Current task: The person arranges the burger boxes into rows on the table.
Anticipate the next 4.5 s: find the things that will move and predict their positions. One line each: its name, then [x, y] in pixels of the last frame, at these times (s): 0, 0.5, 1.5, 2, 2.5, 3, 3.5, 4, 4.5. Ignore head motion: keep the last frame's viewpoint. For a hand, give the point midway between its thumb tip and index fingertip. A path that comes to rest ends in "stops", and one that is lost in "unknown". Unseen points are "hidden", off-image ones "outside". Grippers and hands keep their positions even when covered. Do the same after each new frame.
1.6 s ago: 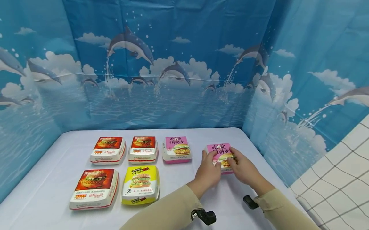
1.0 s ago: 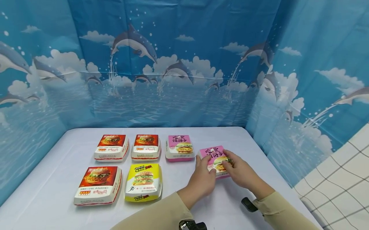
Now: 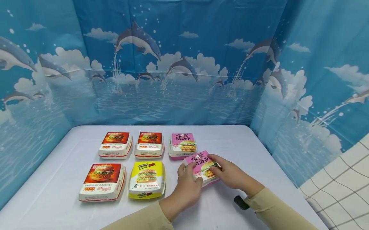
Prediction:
pink burger box: [202, 168] [197, 172] [194, 176] [194, 176] [194, 175] [192, 175] stops
left hand: [205, 169] [201, 171] [198, 171] [197, 171] stops
right hand: [214, 162] [209, 164] [206, 166] unknown

